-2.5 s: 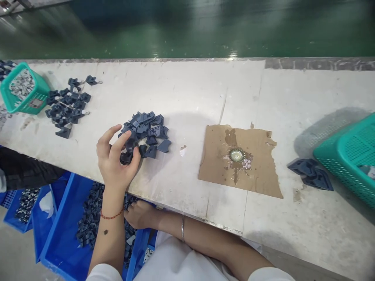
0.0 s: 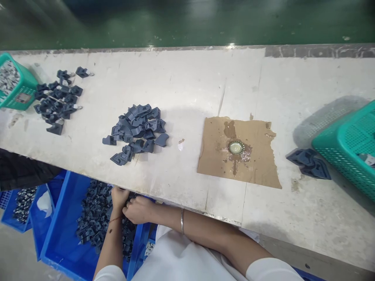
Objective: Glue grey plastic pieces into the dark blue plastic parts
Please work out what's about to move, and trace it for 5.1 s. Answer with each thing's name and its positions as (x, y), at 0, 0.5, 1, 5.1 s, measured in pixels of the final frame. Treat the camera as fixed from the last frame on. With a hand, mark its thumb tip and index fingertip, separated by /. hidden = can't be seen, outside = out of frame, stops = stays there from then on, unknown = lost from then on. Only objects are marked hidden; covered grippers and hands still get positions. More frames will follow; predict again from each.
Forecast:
handful of dark blue plastic parts: hidden (99, 195) (67, 163) hidden
left hand: (130, 181)/(126, 181) (99, 183)/(97, 182) (80, 159)/(55, 154) unknown

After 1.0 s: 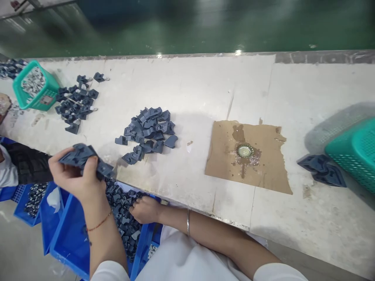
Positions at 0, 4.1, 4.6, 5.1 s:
right hand: (134, 215)/(137, 213) (132, 212)/(133, 216) (134, 214)/(136, 214) (138, 212)/(136, 202)

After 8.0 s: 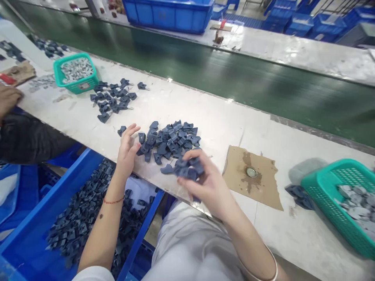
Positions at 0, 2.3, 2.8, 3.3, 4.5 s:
dark blue plastic part: hidden hidden (242, 181) (254, 164) (261, 161)
small grey plastic piece: hidden hidden (349, 188) (306, 169) (274, 166)
right hand: (177, 181)/(182, 163) outside/(368, 216) (343, 186)/(338, 191) (312, 164)/(303, 168) (272, 169)/(275, 160)

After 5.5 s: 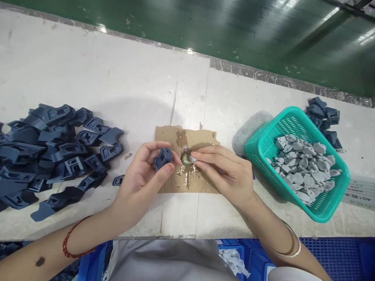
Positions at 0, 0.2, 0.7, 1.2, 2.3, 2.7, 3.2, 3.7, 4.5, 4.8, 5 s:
dark blue plastic part: (163, 159) (167, 160) (170, 159) (178, 173) (177, 173) (177, 173) (177, 172) (177, 174) (179, 191) (179, 195) (179, 194)
small grey plastic piece: (192, 159) (190, 161) (191, 160) (204, 162) (195, 170) (194, 170) (193, 169) (192, 172) (196, 191) stops
left hand: (172, 161)/(174, 148) (174, 163)/(178, 155) (176, 164)/(181, 162) (182, 179)/(185, 178) (182, 176)/(184, 177) (183, 175)/(184, 177) (182, 175)/(183, 179) (182, 179)/(184, 182) (192, 196)/(192, 192) stops
right hand: (198, 163)/(188, 158) (196, 166)/(187, 161) (196, 163)/(189, 161) (205, 164)/(208, 156) (197, 176)/(199, 168) (196, 176)/(198, 170) (194, 175)/(197, 171) (193, 177)/(195, 177) (202, 197)/(207, 203) stops

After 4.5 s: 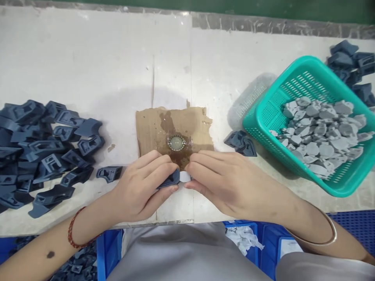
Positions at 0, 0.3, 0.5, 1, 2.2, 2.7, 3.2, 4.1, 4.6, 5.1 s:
dark blue plastic part: (171, 179) (171, 183) (170, 182) (175, 174) (204, 127) stops
small grey plastic piece: (185, 176) (186, 179) (185, 179) (196, 175) (217, 125) stops
dark blue plastic part: (109, 173) (109, 173) (109, 173) (109, 173) (109, 173) (109, 173) (108, 180) (141, 188) (143, 188) (140, 186)
small grey plastic piece: hidden hidden hidden hidden (266, 131) (283, 122) (245, 145) (171, 160) (168, 163) (180, 152)
left hand: (176, 183)/(179, 178) (177, 184)/(182, 177) (176, 183)/(181, 177) (177, 188)/(183, 168) (136, 191)/(146, 167) (128, 197)/(137, 180) (111, 188)/(103, 169) (129, 194)/(137, 172) (151, 191)/(144, 180) (143, 189)/(142, 179)
right hand: (185, 182)/(197, 189) (186, 182)/(197, 190) (186, 181)/(194, 189) (199, 182)/(208, 183) (275, 132)/(266, 140) (288, 118)/(278, 129) (248, 126)/(232, 144) (175, 161)/(172, 162) (171, 166)/(169, 164) (180, 149)/(175, 151)

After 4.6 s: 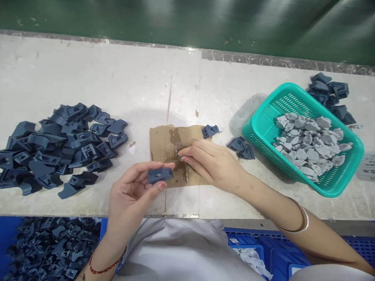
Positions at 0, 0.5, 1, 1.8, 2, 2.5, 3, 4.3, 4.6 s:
dark blue plastic part: (160, 175) (160, 170) (166, 176) (175, 179) (176, 179) (175, 179) (174, 184) (214, 122) (218, 112)
small grey plastic piece: (180, 158) (190, 149) (193, 151) (186, 170) (183, 171) (184, 175) (184, 179) (223, 124) (226, 122)
left hand: (168, 176)/(162, 166) (164, 170)/(161, 165) (167, 177)/(170, 164) (177, 186)/(185, 174) (177, 186)/(184, 175) (177, 184)/(182, 177) (178, 187)/(183, 186) (177, 192)/(187, 189) (174, 193)/(185, 195)
right hand: (183, 158)/(180, 159) (191, 146)/(186, 149) (191, 146)/(187, 152) (185, 165)/(178, 170) (183, 167)/(176, 170) (179, 173)/(173, 171) (182, 173)/(190, 184) (227, 122)/(225, 138) (215, 130)/(216, 123)

